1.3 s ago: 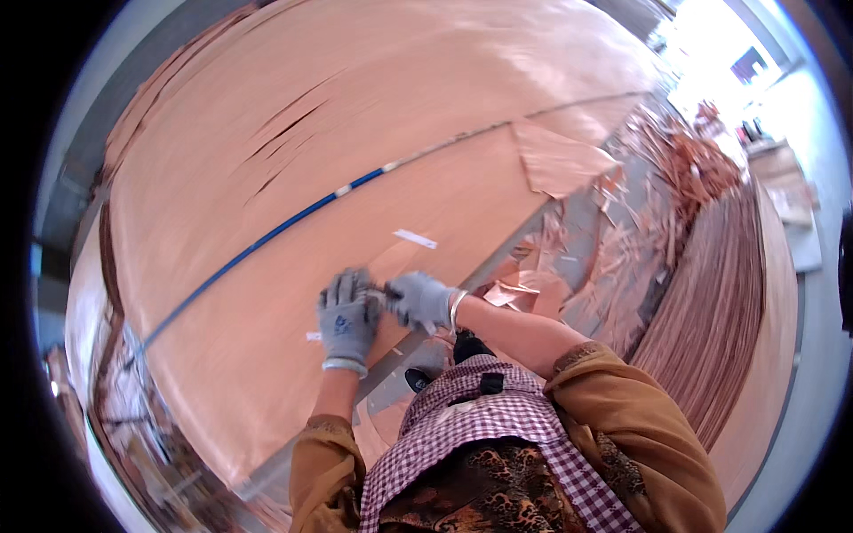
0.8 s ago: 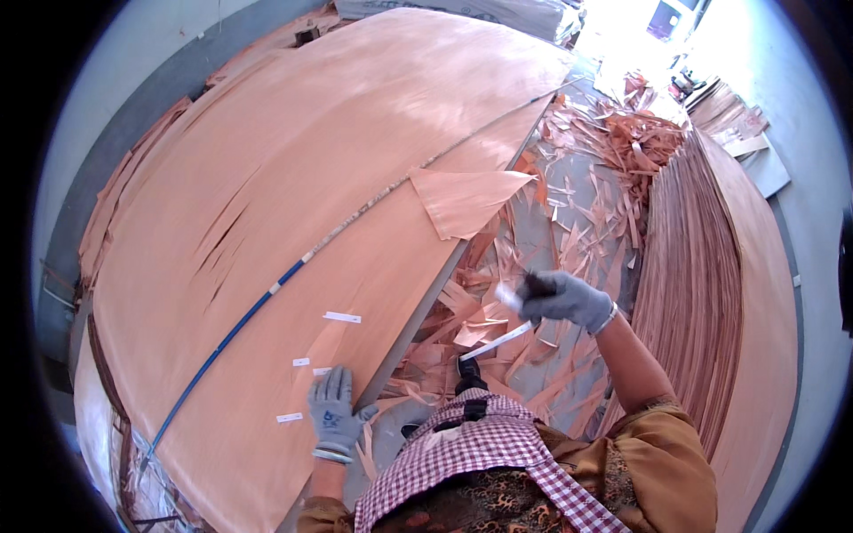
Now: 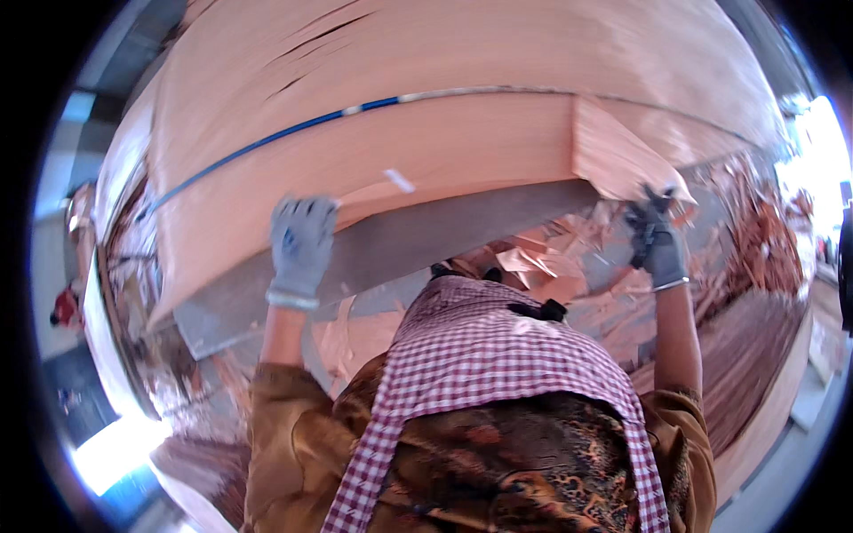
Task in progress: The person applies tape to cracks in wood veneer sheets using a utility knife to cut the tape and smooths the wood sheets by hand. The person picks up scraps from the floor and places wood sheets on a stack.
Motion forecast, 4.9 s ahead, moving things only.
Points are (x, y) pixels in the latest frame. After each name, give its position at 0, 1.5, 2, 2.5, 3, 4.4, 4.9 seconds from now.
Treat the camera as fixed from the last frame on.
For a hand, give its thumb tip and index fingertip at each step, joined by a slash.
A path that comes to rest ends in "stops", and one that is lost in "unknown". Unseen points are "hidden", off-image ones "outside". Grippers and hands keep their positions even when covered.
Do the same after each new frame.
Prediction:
dark utility knife: (653, 203) (631, 156) (628, 153) (627, 156) (632, 272) (475, 396) (511, 331)
large cracked veneer sheet: (400, 80) (354, 100) (359, 98) (448, 55) (379, 143) (387, 140) (387, 140)
long blue and white pole: (397, 100) (397, 100) (397, 100) (405, 104) (425, 209) hidden hidden
left hand: (334, 212)/(332, 205) (332, 206)/(330, 185) (385, 202)/(393, 180) (327, 125)/(325, 120) (343, 235)/(337, 228) (354, 175)/(361, 145) unknown
right hand: (646, 213)/(641, 195) (613, 155)/(618, 150) (614, 146)/(611, 147) (602, 153)/(606, 159) (617, 263)/(618, 263) (465, 400)/(465, 397) (498, 339)/(500, 334)

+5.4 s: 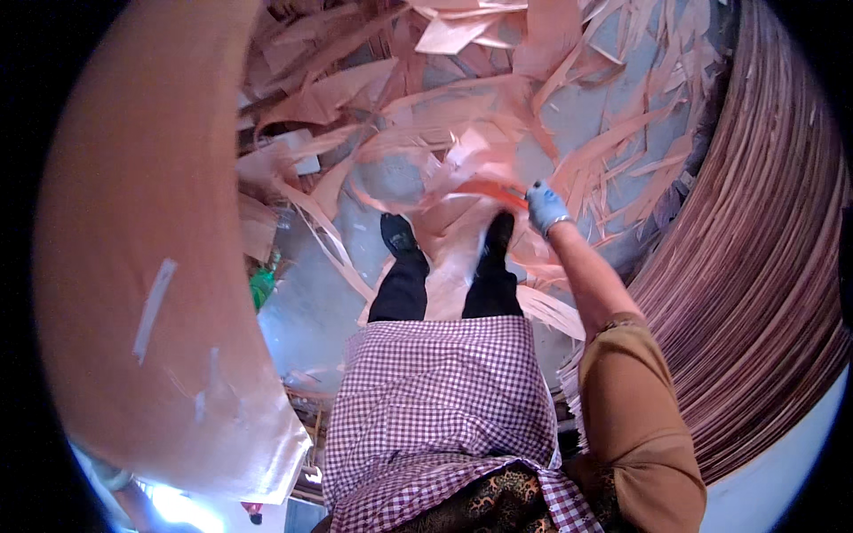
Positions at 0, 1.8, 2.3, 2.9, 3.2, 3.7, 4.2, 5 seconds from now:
dark utility knife: (537, 187) hidden hidden hidden hidden hidden hidden (80, 402)
veneer scrap with a knot: (473, 187) hidden hidden (96, 409) (92, 146) (144, 178) (154, 236) (173, 206)

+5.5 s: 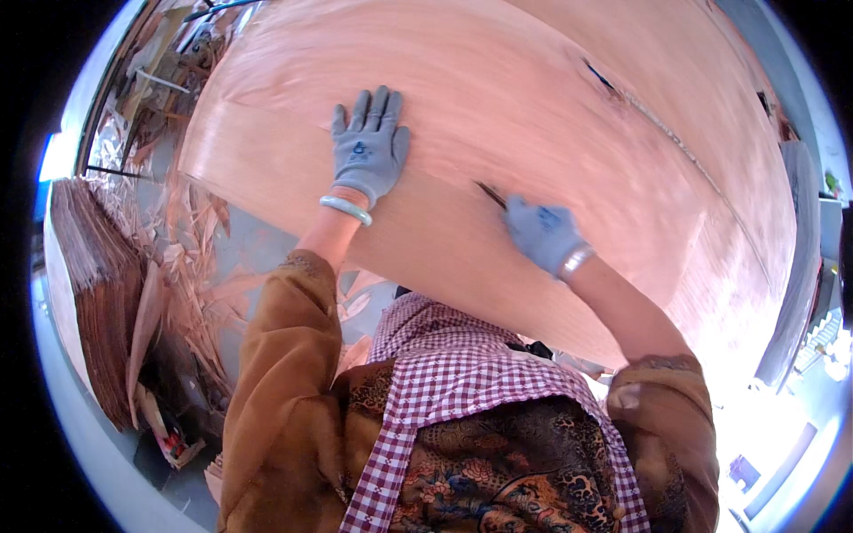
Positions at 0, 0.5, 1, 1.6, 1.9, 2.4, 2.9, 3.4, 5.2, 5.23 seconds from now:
dark utility knife: (493, 196) (567, 245) (700, 269) (445, 117) (547, 118) (652, 178) (671, 260) (689, 314) (622, 212) (622, 213)
veneer scrap with a knot: (480, 113) (480, 113) (480, 113) (480, 113) (480, 113) (480, 113) (480, 113) (480, 113) (496, 83) (493, 86)
left hand: (402, 131)/(394, 97) (562, 197)/(573, 168) (553, 200)/(566, 174) (580, 213)/(579, 192) (576, 212)/(587, 185) (563, 205)/(577, 179) (550, 196)/(565, 171) (555, 198)/(569, 171) (373, 140)/(373, 119) (372, 140)/(373, 118)
right hand: (517, 222)/(523, 219) (588, 264)/(588, 260) (709, 278)/(712, 278) (478, 119)/(477, 117) (575, 131)/(572, 129) (664, 198)/(667, 199) (671, 281)/(675, 284) (681, 328)/(675, 328) (604, 232)/(614, 231) (604, 232)/(614, 232)

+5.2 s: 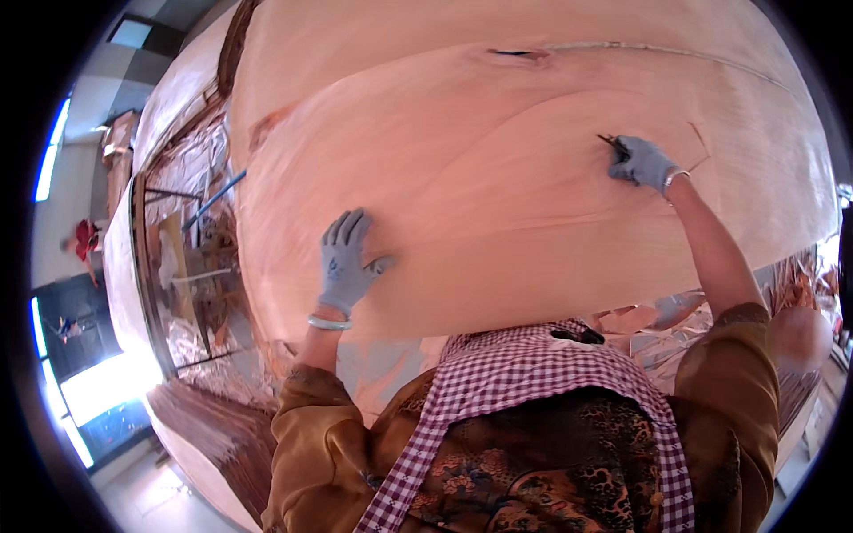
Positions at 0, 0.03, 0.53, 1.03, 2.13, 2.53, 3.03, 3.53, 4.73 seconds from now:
dark utility knife: (613, 144) (614, 145) (612, 143) (604, 143) (641, 357) (708, 331) (796, 214) (739, 157) (678, 120)
veneer scrap with a knot: (446, 113) (446, 119) (423, 112) (333, 32) (321, 23) stops
oval veneer patch: (560, 160) (560, 160) (560, 160) (560, 160) (577, 147) (580, 145) (575, 132) (569, 146) (569, 146)
white tape strip: hidden hidden hidden hidden hidden hidden (770, 217) (722, 194) (676, 171)
left hand: (385, 245)/(372, 230) (384, 245)/(371, 230) (351, 218)/(343, 215) (199, 11)/(185, 17) (503, 168)/(507, 157) (626, 167)/(636, 156) (677, 140)/(682, 134) (676, 143)/(681, 106) (603, 133)/(609, 105)
right hand: (613, 173)/(620, 165) (613, 173)/(620, 165) (611, 170)/(619, 164) (608, 172)/(615, 165) (637, 374)/(625, 363) (695, 346)/(689, 340) (777, 222)/(772, 214) (725, 163)/(717, 158) (665, 131)/(656, 131)

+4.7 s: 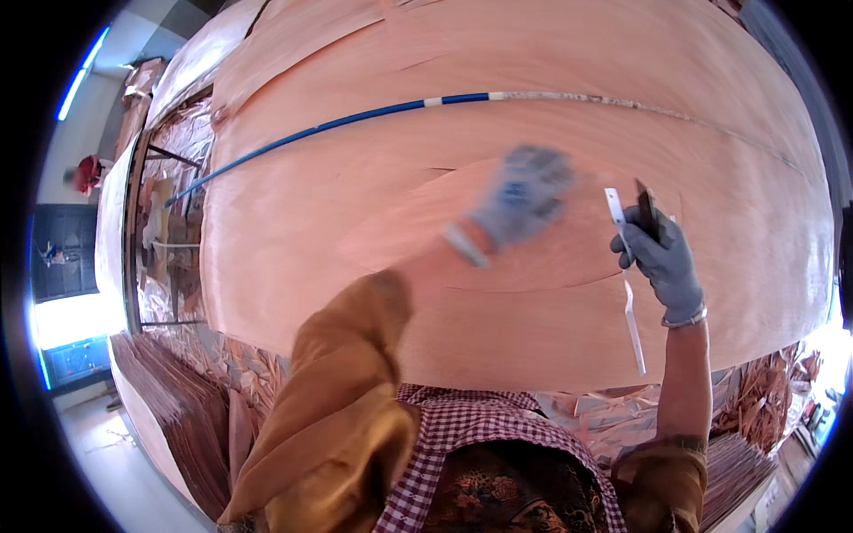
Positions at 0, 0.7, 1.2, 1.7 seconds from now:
dark utility knife: (646, 213) (569, 145) (506, 245) (618, 276)
white tape strip: (626, 273) (574, 228) (485, 252) (579, 327)
left hand: (558, 210)/(574, 179) (462, 185)/(469, 157) (525, 185)/(536, 157) (573, 289)/(590, 258)
right hand: (625, 225)/(617, 220) (558, 166)/(556, 166) (496, 272)/(494, 278) (604, 292)/(605, 288)

